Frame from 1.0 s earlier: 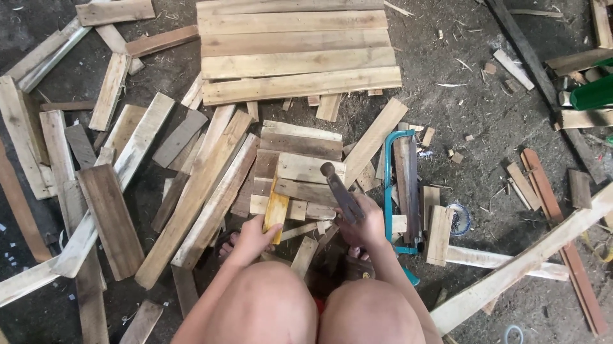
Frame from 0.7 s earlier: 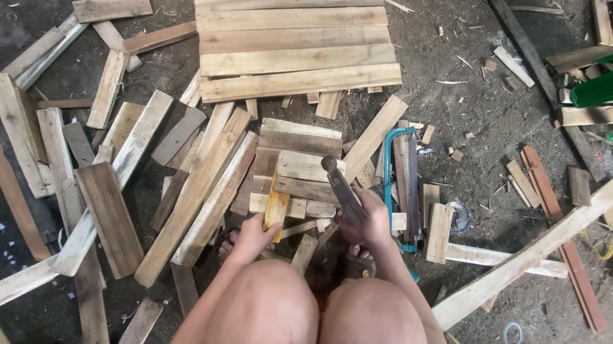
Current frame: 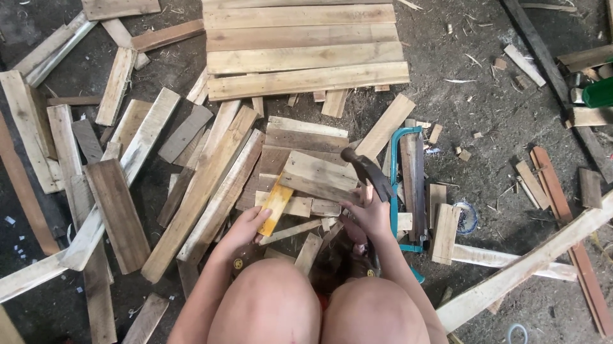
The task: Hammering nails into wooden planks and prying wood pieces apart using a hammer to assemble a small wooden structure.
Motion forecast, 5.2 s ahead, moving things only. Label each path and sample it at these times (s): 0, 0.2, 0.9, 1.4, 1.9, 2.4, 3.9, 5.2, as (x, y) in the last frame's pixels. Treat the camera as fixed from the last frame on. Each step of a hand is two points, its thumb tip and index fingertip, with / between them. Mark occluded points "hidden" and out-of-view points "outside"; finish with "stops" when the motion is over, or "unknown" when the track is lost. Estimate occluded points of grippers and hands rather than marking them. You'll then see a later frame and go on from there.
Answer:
claw hammer: (367, 189) (364, 190) (388, 199) (375, 199) (355, 209) (338, 228) (348, 191) (350, 198)
short gray-brown wooden slat: (317, 189) (317, 189) (335, 172) (317, 191) (283, 192) (293, 190) (298, 188) (293, 203)
L-shaped assembly of yellow and pale planks: (282, 192) (281, 192) (285, 180) stops
left hand: (268, 210)/(272, 219) (263, 208)/(267, 213) (277, 203)/(271, 210) (297, 199)/(285, 194) (279, 172)/(298, 194) (290, 189)/(300, 217) (306, 196)/(305, 175) (300, 212)/(298, 193)
right hand: (338, 203)/(358, 203) (333, 203)/(357, 206) (359, 200)/(371, 206) (344, 210)/(361, 210) (331, 216)/(329, 204) (336, 229)/(339, 227) (340, 200)/(347, 195) (347, 212)/(352, 202)

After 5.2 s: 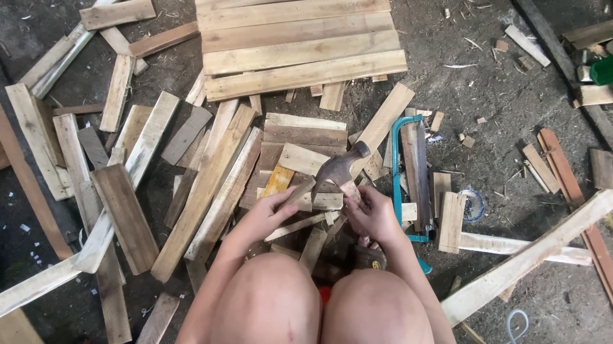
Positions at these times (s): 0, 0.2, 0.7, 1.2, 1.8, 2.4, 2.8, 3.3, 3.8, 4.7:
claw hammer: (350, 190) (349, 191) (348, 195) (345, 197) (344, 200) (349, 203) (343, 197) (345, 192) (339, 182) (337, 183)
short gray-brown wooden slat: (291, 197) (291, 200) (289, 206) (292, 209) (289, 212) (293, 218) (288, 208) (296, 200) (295, 192) (302, 196)
left hand: (298, 206)/(296, 187) (298, 209)/(296, 189) (297, 215)/(297, 196) (301, 216)/(299, 197) (296, 223)/(298, 202) (291, 235)/(296, 210) (296, 217)/(296, 199) (302, 204)/(298, 192) (299, 187)/(304, 192) (297, 175)/(310, 182)
right hand: (347, 204)/(352, 193) (345, 204)/(350, 194) (345, 209)/(348, 197) (341, 211)/(348, 202) (343, 217)/(351, 208) (350, 222)/(350, 208) (340, 211)/(346, 200) (338, 205)/(348, 198) (333, 193)/(344, 190) (327, 189)/(338, 189)

